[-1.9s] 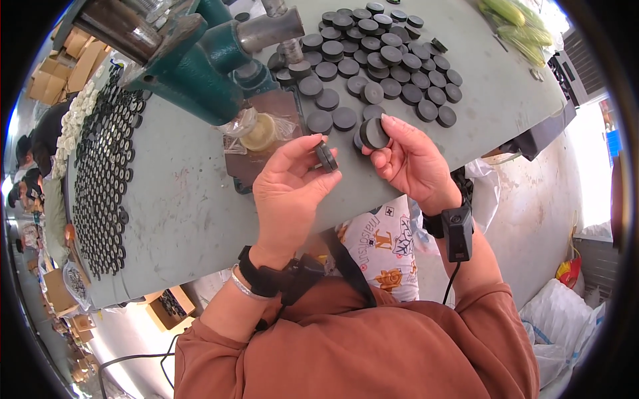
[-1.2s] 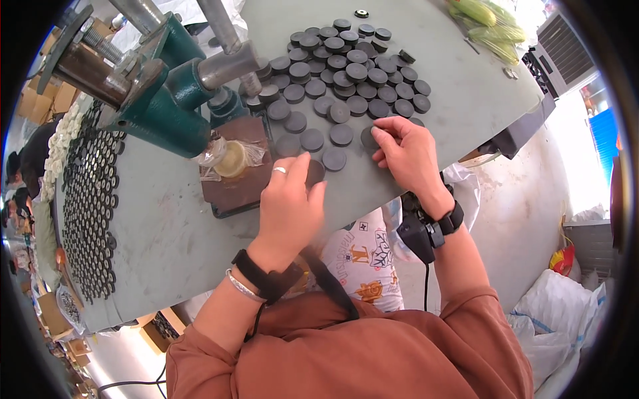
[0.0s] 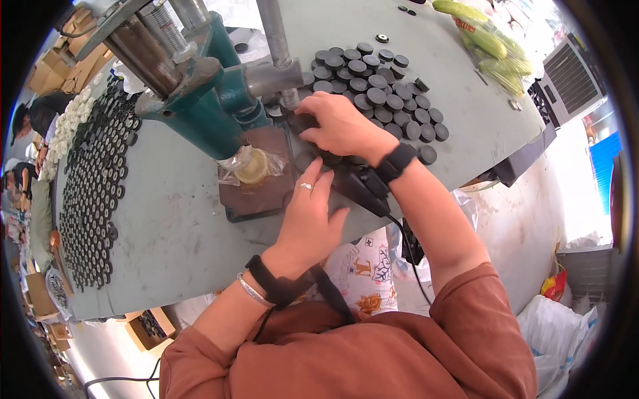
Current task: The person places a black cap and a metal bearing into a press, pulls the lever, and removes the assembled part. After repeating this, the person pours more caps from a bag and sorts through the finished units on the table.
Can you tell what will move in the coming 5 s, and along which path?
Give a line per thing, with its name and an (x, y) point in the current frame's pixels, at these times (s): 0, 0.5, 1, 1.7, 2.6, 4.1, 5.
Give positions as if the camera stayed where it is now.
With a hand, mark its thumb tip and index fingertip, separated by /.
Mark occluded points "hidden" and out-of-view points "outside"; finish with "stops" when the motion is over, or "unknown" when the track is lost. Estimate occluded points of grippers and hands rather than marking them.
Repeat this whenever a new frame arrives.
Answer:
black round cap: (304, 123) (325, 123) (319, 170) (313, 180) (311, 207) (281, 260) (274, 276)
left hand: (340, 213)/(330, 175) (340, 215)/(333, 182) (325, 183)/(316, 160) (298, 180)/(312, 161) (307, 218)/(306, 186) (280, 262)/(271, 240) (273, 264)/(275, 260)
right hand: (306, 135)/(301, 112) (328, 141)/(323, 115) (336, 185)/(329, 151) (342, 189)/(332, 166) (325, 209)/(318, 191) (304, 255)/(290, 238) (289, 258)/(291, 269)

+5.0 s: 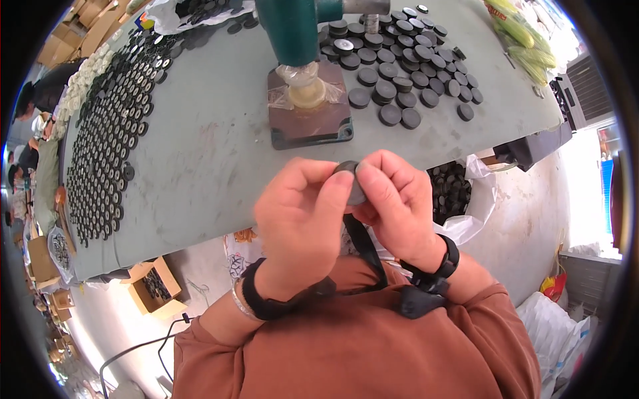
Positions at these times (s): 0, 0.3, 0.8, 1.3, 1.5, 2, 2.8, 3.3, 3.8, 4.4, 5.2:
black round cap: (349, 183) (344, 157) (326, 179) (328, 176) (326, 177) (318, 184) (341, 176) (481, 109) (484, 97) stops
black round cap: hidden hidden hidden hidden hidden hidden hidden hidden hidden (371, 75) (372, 108)
left hand: (341, 176)/(341, 174) (335, 162)/(337, 151) (335, 200)/(321, 158) (315, 198)/(315, 154) (324, 199)/(325, 162) (316, 199)/(319, 172) (332, 179)/(338, 172) (384, 136)/(373, 94) (391, 121)/(383, 82) (348, 77)/(348, 87) (361, 121)/(360, 99)
right hand: (357, 173)/(354, 188) (354, 143)/(349, 167) (342, 190)/(325, 163) (340, 195)/(332, 158) (341, 194)/(334, 157) (340, 195)/(335, 172) (346, 178)/(348, 177) (484, 105)/(483, 110) (360, 47)/(360, 39) (372, 88)/(362, 72) (386, 125)/(384, 102)

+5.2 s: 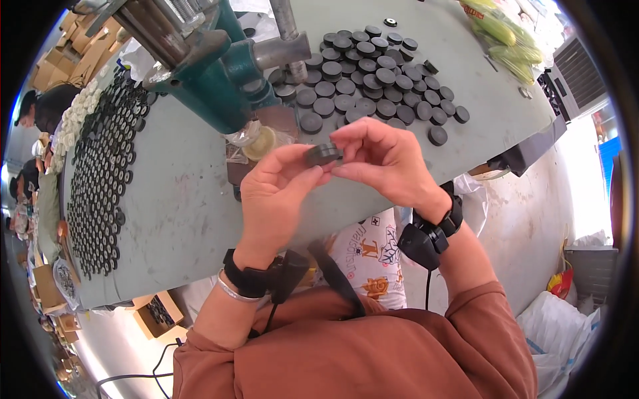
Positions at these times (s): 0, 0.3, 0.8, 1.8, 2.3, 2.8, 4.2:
black round cap: (323, 155) (319, 167) (323, 164) (422, 109) hidden hidden hidden
left hand: (312, 170)/(311, 145) (317, 178)/(315, 147) (321, 172)/(336, 166) (368, 178)/(329, 126) (380, 174)/(335, 134) (393, 152)/(351, 105) (343, 142)/(321, 106)
right hand: (338, 170)/(335, 146) (333, 176)/(332, 156) (337, 167)/(331, 147) (419, 119)/(421, 110) (276, 89)/(272, 86) (341, 69)/(326, 67) (348, 124)/(328, 88)

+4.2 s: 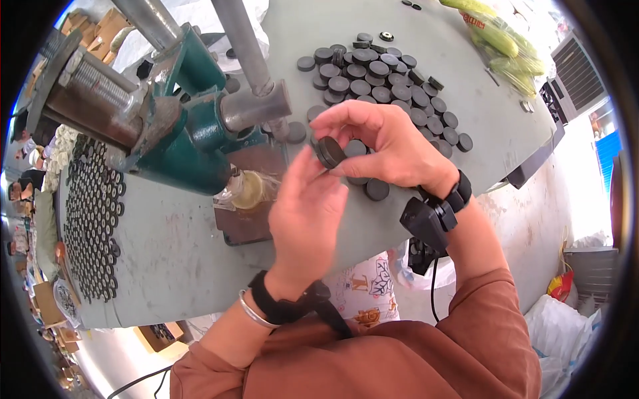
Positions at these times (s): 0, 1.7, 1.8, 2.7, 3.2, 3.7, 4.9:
black round cap: (330, 153) (336, 212) (337, 213) (329, 209) hidden hidden hidden
black round cap: hidden (319, 139) (319, 139) (304, 196) (305, 206) (313, 215) (357, 192)
left hand: (334, 190)/(309, 147) (330, 217)/(328, 205) (332, 217)/(328, 204) (303, 203)/(293, 170) (303, 215)/(280, 172) (303, 223)/(301, 203) (358, 199)/(342, 170)
right hand: (338, 173)/(316, 130) (328, 157)/(321, 136) (321, 145)/(313, 124) (320, 193)/(300, 178) (326, 219)/(316, 185) (328, 221)/(319, 198) (387, 88)/(389, 70)

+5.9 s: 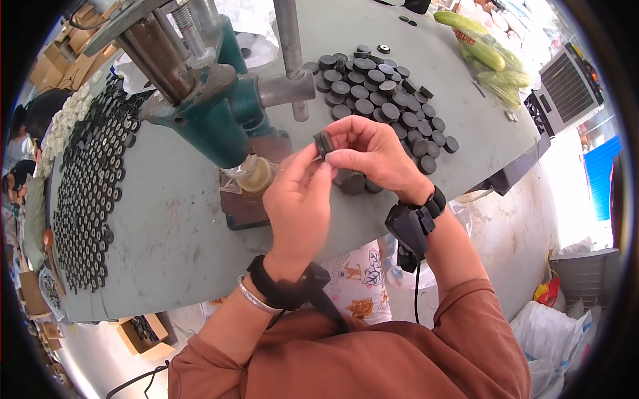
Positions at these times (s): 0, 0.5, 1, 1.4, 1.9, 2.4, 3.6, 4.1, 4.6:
black round cap: (324, 145) (329, 156) (338, 163) (346, 173) hidden hidden hidden hidden hidden
bunch of black caps: hidden hidden hidden (392, 151) (392, 151) (392, 151) (400, 150) (437, 192) hidden
left hand: (323, 164)/(320, 142) (329, 170)/(324, 146) (328, 176)/(327, 153) (331, 178)/(333, 169) (341, 150)/(313, 122) (353, 191)/(329, 120) (384, 200)/(372, 126) (427, 232)/(429, 173) (450, 263)/(471, 225)
right hand: (329, 154)/(322, 137) (345, 155)/(332, 139) (350, 169)/(343, 152) (350, 181)/(348, 174) (412, 77)/(418, 72) (450, 217)/(451, 219) (414, 112)/(416, 97) (434, 171)/(431, 152) (476, 192)/(476, 187)

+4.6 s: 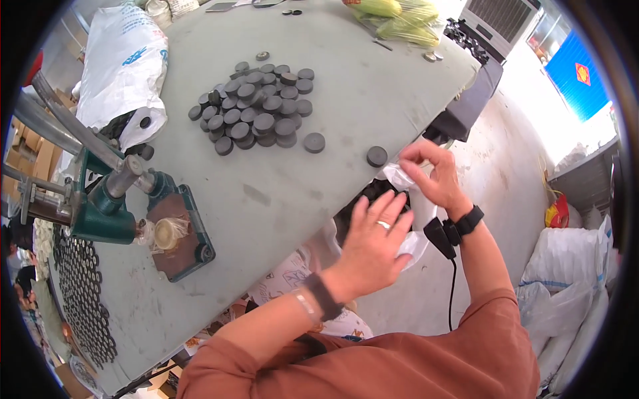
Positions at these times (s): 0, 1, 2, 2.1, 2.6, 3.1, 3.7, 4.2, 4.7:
bunch of black caps: (270, 118) (332, 148) hidden hidden hidden hidden hidden hidden hidden
bunch of black caps: (236, 95) (236, 95) (248, 99) (246, 104) (289, 125) (388, 181) hidden hidden hidden
left hand: (398, 251)/(403, 204) (345, 192)/(314, 127) (192, 101)/(179, 113) (199, 97)/(187, 106) (267, 110)/(252, 104) (395, 191)/(374, 159) (386, 257)/(378, 235) (240, 334)/(244, 315) (173, 356)/(173, 347)
right hand: (402, 163)/(402, 157) (328, 133)/(321, 122) (253, 59)/(254, 62) (239, 62)/(241, 66) (274, 103)/(269, 101) (400, 175)/(389, 152) (246, 106)/(243, 86) (308, 157)/(290, 149) (418, 205)/(416, 191)

